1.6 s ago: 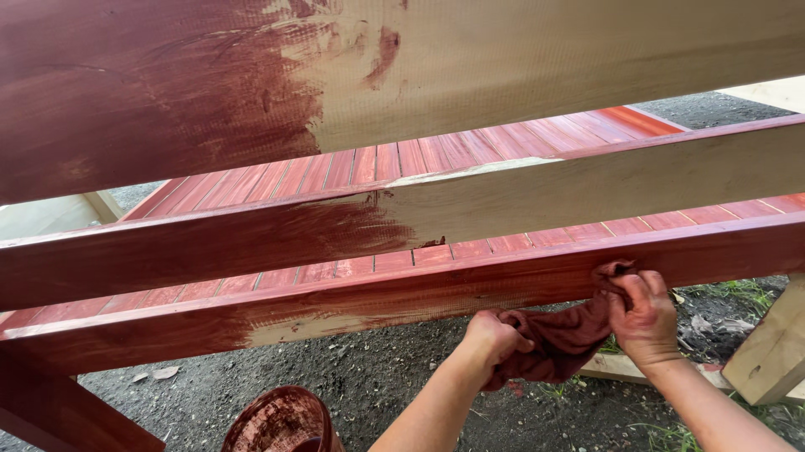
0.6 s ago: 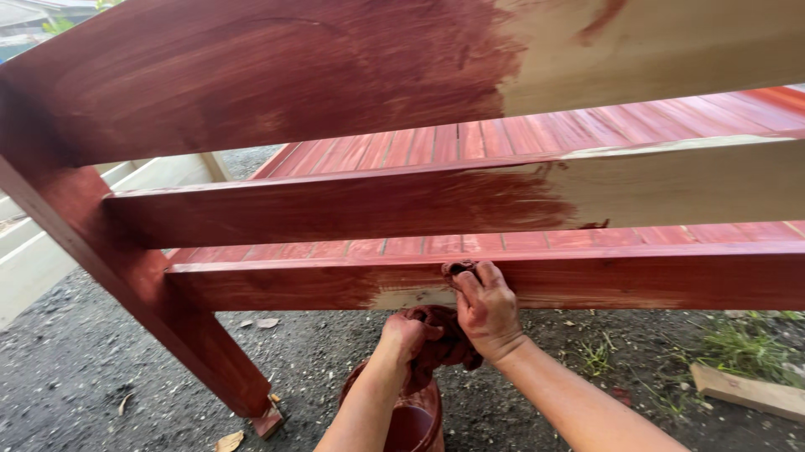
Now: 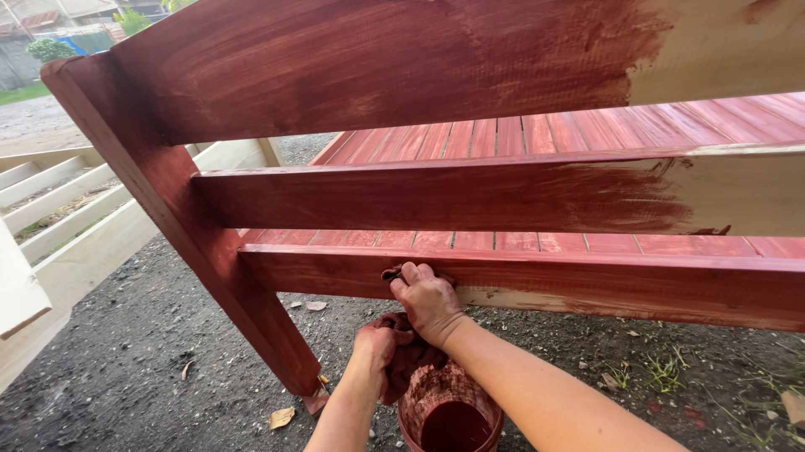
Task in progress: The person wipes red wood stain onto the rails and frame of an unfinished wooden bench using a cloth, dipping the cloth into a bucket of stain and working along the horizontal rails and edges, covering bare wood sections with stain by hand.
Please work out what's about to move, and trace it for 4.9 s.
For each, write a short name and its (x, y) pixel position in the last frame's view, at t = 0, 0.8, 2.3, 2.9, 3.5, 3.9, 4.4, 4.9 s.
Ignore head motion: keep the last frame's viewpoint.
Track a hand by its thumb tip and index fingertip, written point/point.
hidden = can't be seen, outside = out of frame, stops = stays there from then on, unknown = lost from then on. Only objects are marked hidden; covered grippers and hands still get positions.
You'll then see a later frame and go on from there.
red-stained cloth rag: (406, 352) (534, 350) (533, 342) (404, 340) (399, 347) (480, 345) (604, 350) (702, 367)
left hand: (413, 334)/(413, 318) (529, 332)/(522, 318) (521, 324)/(515, 310) (402, 326)/(401, 319) (400, 327)/(398, 319) (474, 321)/(470, 309) (589, 330)/(583, 319) (694, 332)/(693, 327)
right hand: (405, 292)/(398, 283) (561, 317)/(555, 310) (568, 311)/(569, 309) (424, 306)/(415, 298) (408, 307)/(404, 300) (496, 315)/(491, 308) (649, 332)/(645, 324) (757, 343)/(750, 318)

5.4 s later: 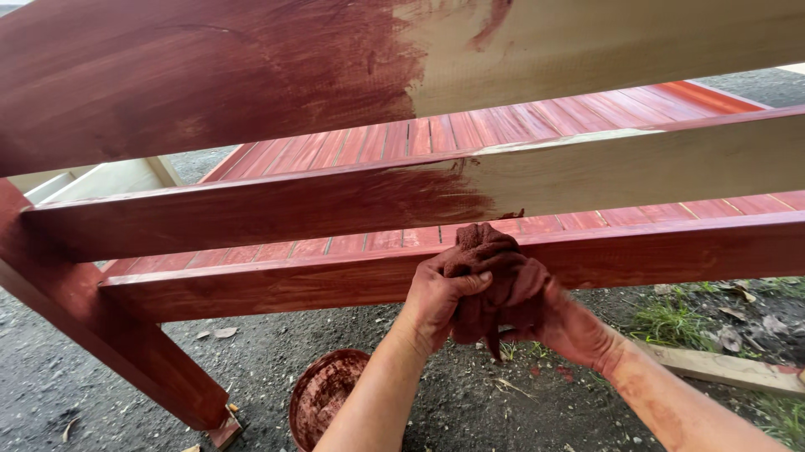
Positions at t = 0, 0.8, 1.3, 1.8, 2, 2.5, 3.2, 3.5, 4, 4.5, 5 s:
red-stained cloth rag: (498, 282) (364, 283) (374, 277) (226, 307) (188, 309) (130, 308) (268, 290) (333, 284) (413, 279) (297, 285) (169, 297)
left hand: (488, 277)/(494, 250) (399, 289)/(355, 279) (380, 278)/(351, 278) (198, 323)/(215, 303) (152, 329)/(151, 300) (155, 288)/(117, 293) (267, 279)/(240, 280) (367, 274)/(322, 275) (442, 264)/(397, 271) (279, 282)/(279, 263) (162, 289)/(130, 285)
right hand: (539, 280)/(498, 281) (464, 262)/(433, 283) (451, 282)/(444, 283) (386, 304)/(380, 307) (382, 300)/(377, 303) (411, 285)/(403, 293) (475, 251)/(463, 259) (531, 238)/(519, 244) (587, 235)/(573, 241) (509, 262)/(500, 267) (438, 275)/(432, 278)

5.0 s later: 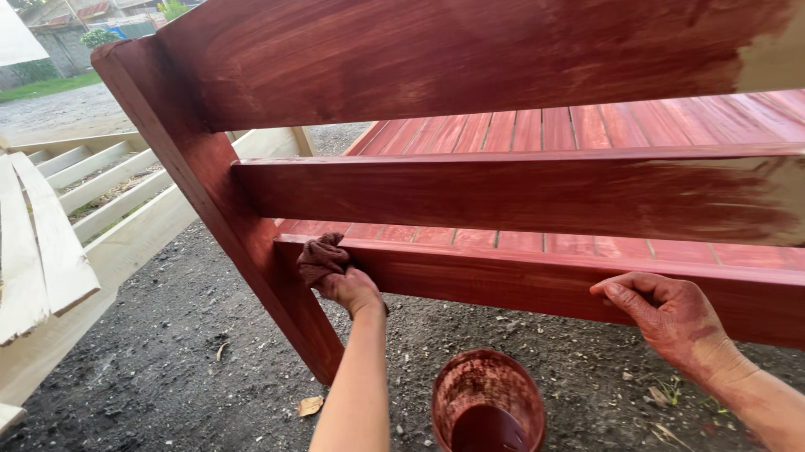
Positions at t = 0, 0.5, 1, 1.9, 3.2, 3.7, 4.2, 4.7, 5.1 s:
red-stained cloth rag: (323, 260) (288, 259) (336, 264) (566, 284) outside outside outside outside outside
left hand: (320, 251)/(293, 243) (302, 254)/(276, 248) (320, 257)/(312, 237) (600, 306)/(568, 284) outside outside outside outside outside
right hand: (612, 290)/(599, 291) (600, 289)/(585, 291) (635, 286)/(617, 286) outside outside outside outside outside outside

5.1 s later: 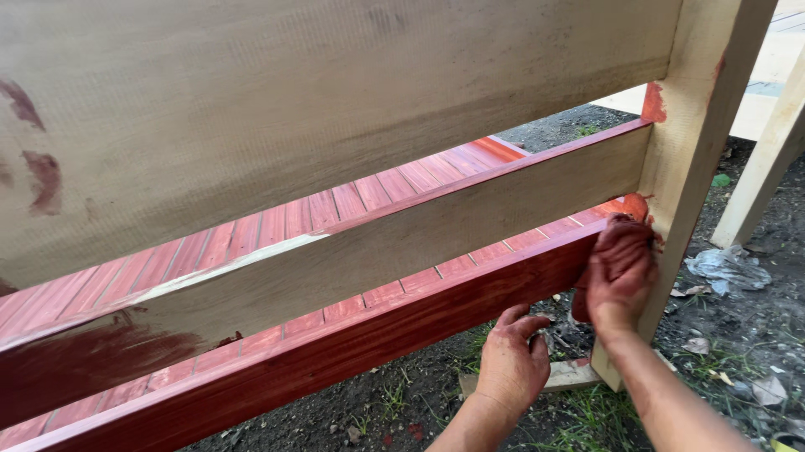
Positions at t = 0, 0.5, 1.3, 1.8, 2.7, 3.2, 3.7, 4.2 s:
red-stained cloth rag: (618, 255) (619, 253) (430, 314) (315, 353) (347, 393) (329, 395) (337, 380) (352, 389)
left hand: (537, 341)/(545, 323) (454, 343)/(465, 332) (322, 370)/(333, 356) (232, 409)/(244, 394) (338, 405)/(323, 353) (317, 373)/(303, 360) (309, 371)/(305, 345) (350, 405)/(338, 340)
right hand: (589, 241)/(635, 223) (591, 242)/(644, 219) (412, 317)/(449, 297) (311, 371)/(332, 347) (367, 359)/(352, 339) (332, 417)/(340, 341) (363, 366)/(359, 350) (373, 345)/(354, 343)

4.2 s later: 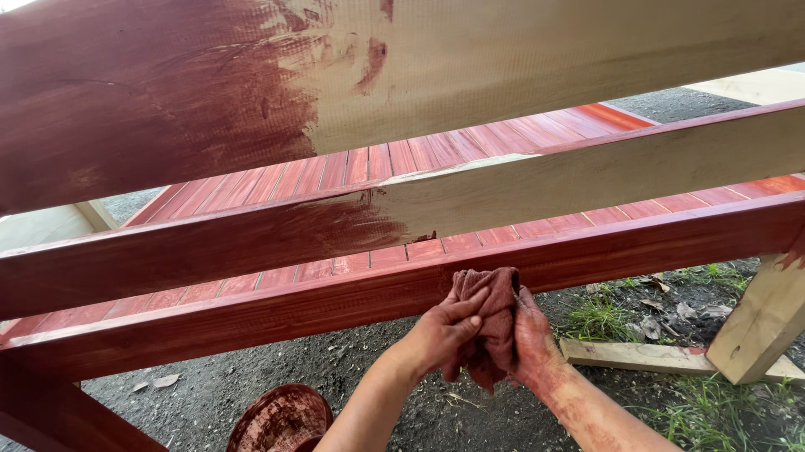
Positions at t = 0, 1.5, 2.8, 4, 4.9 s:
red-stained cloth rag: (487, 316) (541, 304) (724, 242) (392, 299) (193, 336)
left hand: (489, 327)/(480, 271) (514, 273)/(506, 268) (522, 314)/(536, 297) (235, 402)/(260, 369) outside/(152, 432)
right hand: (510, 282)/(487, 280) (567, 300)/(543, 285) (676, 250)/(739, 226) (361, 319)/(399, 295) (157, 367)/(199, 333)

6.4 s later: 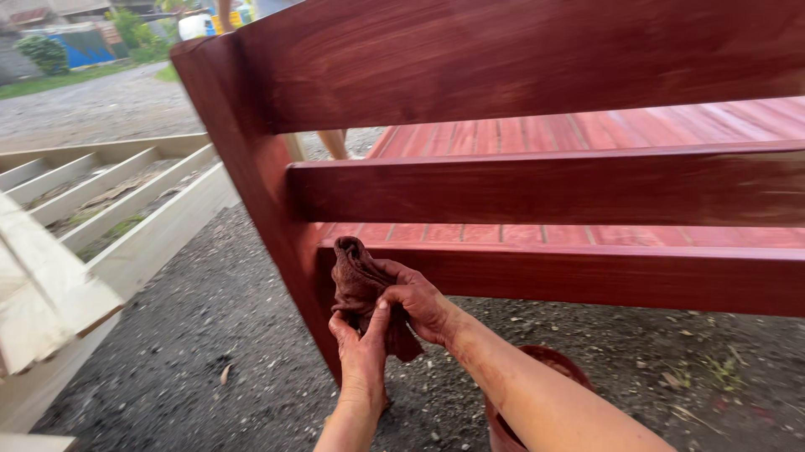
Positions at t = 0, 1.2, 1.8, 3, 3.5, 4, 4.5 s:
red-stained cloth rag: (365, 291) (524, 201) outside (617, 205) outside outside outside
left hand: (381, 304)/(350, 303) (538, 219)/(506, 184) outside (588, 261)/(596, 206) outside outside outside
right hand: (381, 298)/(355, 263) (607, 207)/(590, 197) outside (670, 204)/(669, 168) outside outside outside

